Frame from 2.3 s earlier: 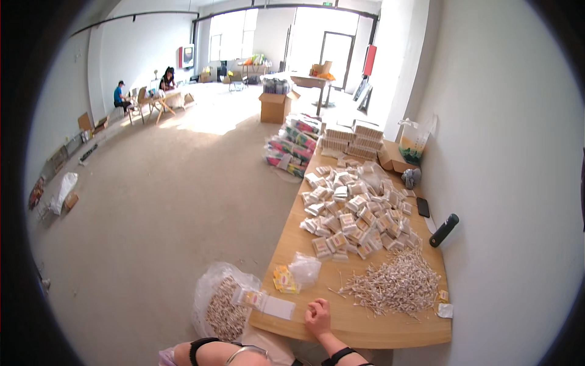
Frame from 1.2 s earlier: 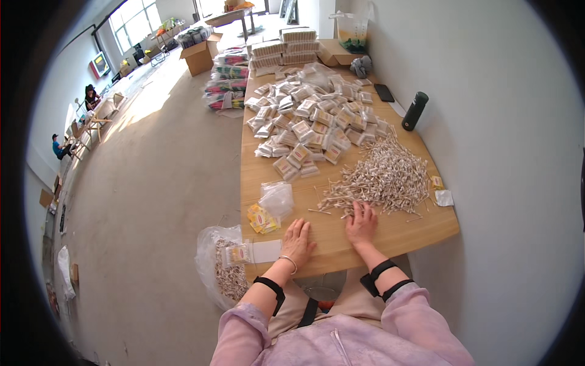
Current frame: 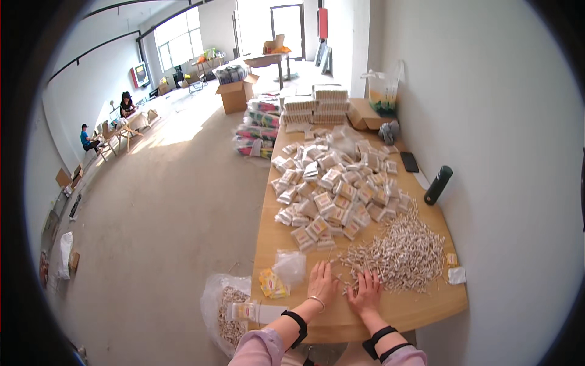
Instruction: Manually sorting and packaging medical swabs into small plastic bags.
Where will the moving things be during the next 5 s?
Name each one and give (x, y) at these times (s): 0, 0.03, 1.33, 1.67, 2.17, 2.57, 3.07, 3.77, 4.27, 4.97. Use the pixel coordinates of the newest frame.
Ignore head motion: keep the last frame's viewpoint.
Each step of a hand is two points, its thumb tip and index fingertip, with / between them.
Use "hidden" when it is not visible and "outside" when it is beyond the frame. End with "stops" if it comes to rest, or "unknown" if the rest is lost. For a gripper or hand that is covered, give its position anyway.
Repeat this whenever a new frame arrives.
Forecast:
small bunch of cotton swabs: hidden hidden (338, 283) (337, 292) (332, 293) (333, 291) (334, 288) (326, 295) (328, 299) (322, 298)
left hand: (336, 277)/(332, 262) (333, 276)/(329, 262) (327, 292)/(328, 289) (320, 303)/(321, 297) (320, 301)/(320, 296) (320, 299)/(320, 294) (317, 300)/(316, 298) (323, 302)/(318, 291) (325, 305)/(322, 293) (320, 302)/(321, 292)
right hand: (350, 289)/(360, 275) (349, 288)/(359, 274) (349, 285)/(354, 277) (353, 287)/(357, 279) (347, 295)/(342, 286) (349, 289)/(350, 286) (355, 285)/(357, 284) (330, 290)/(332, 289) (335, 297)/(335, 292) (325, 303)/(325, 289)

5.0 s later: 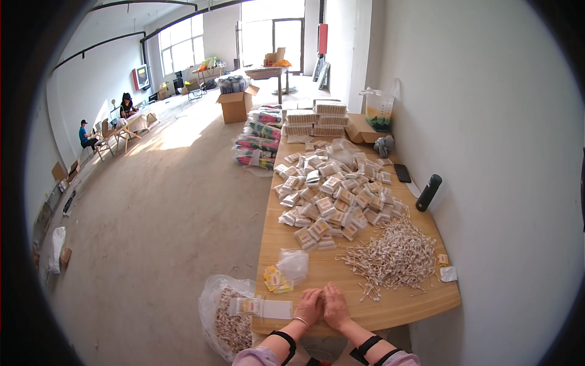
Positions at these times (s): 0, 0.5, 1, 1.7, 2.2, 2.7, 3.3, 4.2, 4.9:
left hand: (321, 299)/(322, 290) (314, 297)/(316, 287) (306, 291)/(308, 279) (318, 303)/(317, 283) (309, 296)/(310, 283) (306, 294)/(309, 283) (317, 310)/(321, 293) (317, 307)/(308, 286) (313, 305)/(305, 284)
right hand: (325, 301)/(326, 288) (319, 308)/(326, 289) (338, 304)/(343, 300) (340, 287)/(339, 286) (317, 309)/(321, 292) (317, 321)/(318, 301) (361, 300)/(371, 293) (324, 295)/(323, 292) (323, 298)/(321, 295)

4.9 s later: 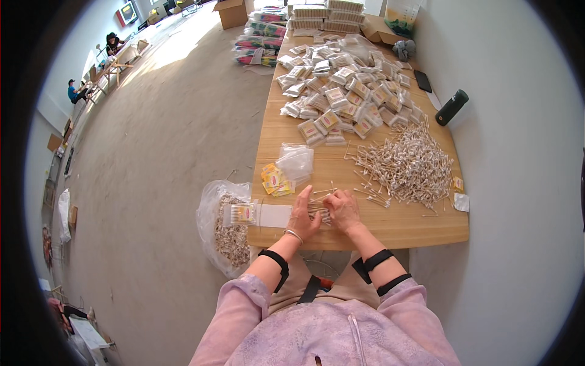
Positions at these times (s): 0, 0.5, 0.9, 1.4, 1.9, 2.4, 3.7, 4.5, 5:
left hand: (317, 211)/(309, 186) (314, 211)/(309, 186) (310, 208)/(309, 187) (309, 206)/(310, 187) (306, 201)/(306, 185) (302, 194)/(302, 184) stops
right hand: (328, 204)/(326, 201) (330, 200)/(329, 199) (331, 203)/(326, 198) (329, 209)/(325, 198) (322, 217)/(322, 197) (321, 220)/(323, 217) unknown

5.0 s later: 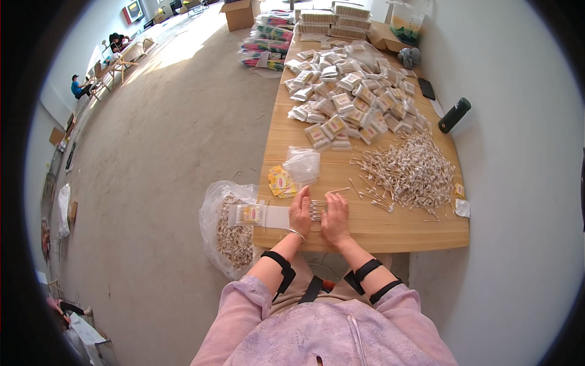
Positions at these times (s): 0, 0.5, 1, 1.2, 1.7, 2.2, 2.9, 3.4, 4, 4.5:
left hand: (305, 196)/(307, 188) (301, 194)/(306, 185) (296, 195)/(302, 187) (299, 195)/(304, 188) (299, 195)/(304, 187) (298, 196)/(303, 187) (298, 197)/(303, 188) (299, 196)/(305, 188) (315, 240)/(316, 221) (319, 241)/(317, 220)
right hand: (324, 214)/(329, 193) (326, 208)/(329, 192) (314, 225)/(324, 200) (312, 225)/(323, 201) (330, 205)/(333, 189) (329, 211)/(332, 195) (319, 219)/(326, 196) (308, 232)/(322, 203) (313, 233)/(322, 202) unknown

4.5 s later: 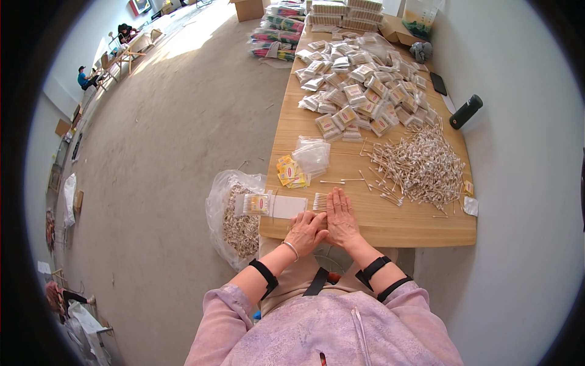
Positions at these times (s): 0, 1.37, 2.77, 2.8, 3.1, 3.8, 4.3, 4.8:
small bunch of cotton swabs: (323, 203) (324, 204) (325, 206) (325, 206) (325, 207) (324, 209) (322, 206) (301, 206)
left hand: (326, 233)/(325, 212) (331, 223)/(324, 201) (320, 218)/(323, 196) (321, 218)/(323, 196) (320, 215)/(319, 194) (318, 217)/(319, 198) (313, 202)/(310, 187) (291, 195)/(293, 186)

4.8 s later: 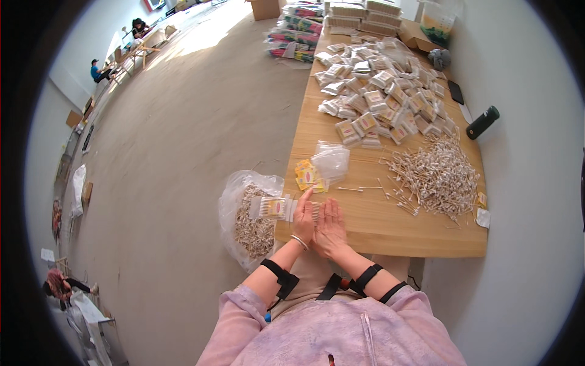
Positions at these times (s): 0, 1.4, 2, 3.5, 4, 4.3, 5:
small bunch of cotton swabs: (317, 211) (297, 211) hidden hidden hidden hidden hidden
small bunch of cotton swabs: hidden hidden hidden hidden (391, 196) (384, 201) (375, 203)
left hand: (307, 200)/(310, 190) (271, 199)/(270, 192) (267, 197)/(273, 192) (267, 196)/(264, 188) (343, 217)/(348, 196) (354, 214)/(357, 192) (355, 210)/(358, 201)
right hand: (310, 229)/(325, 203) (293, 227)/(310, 200) unknown

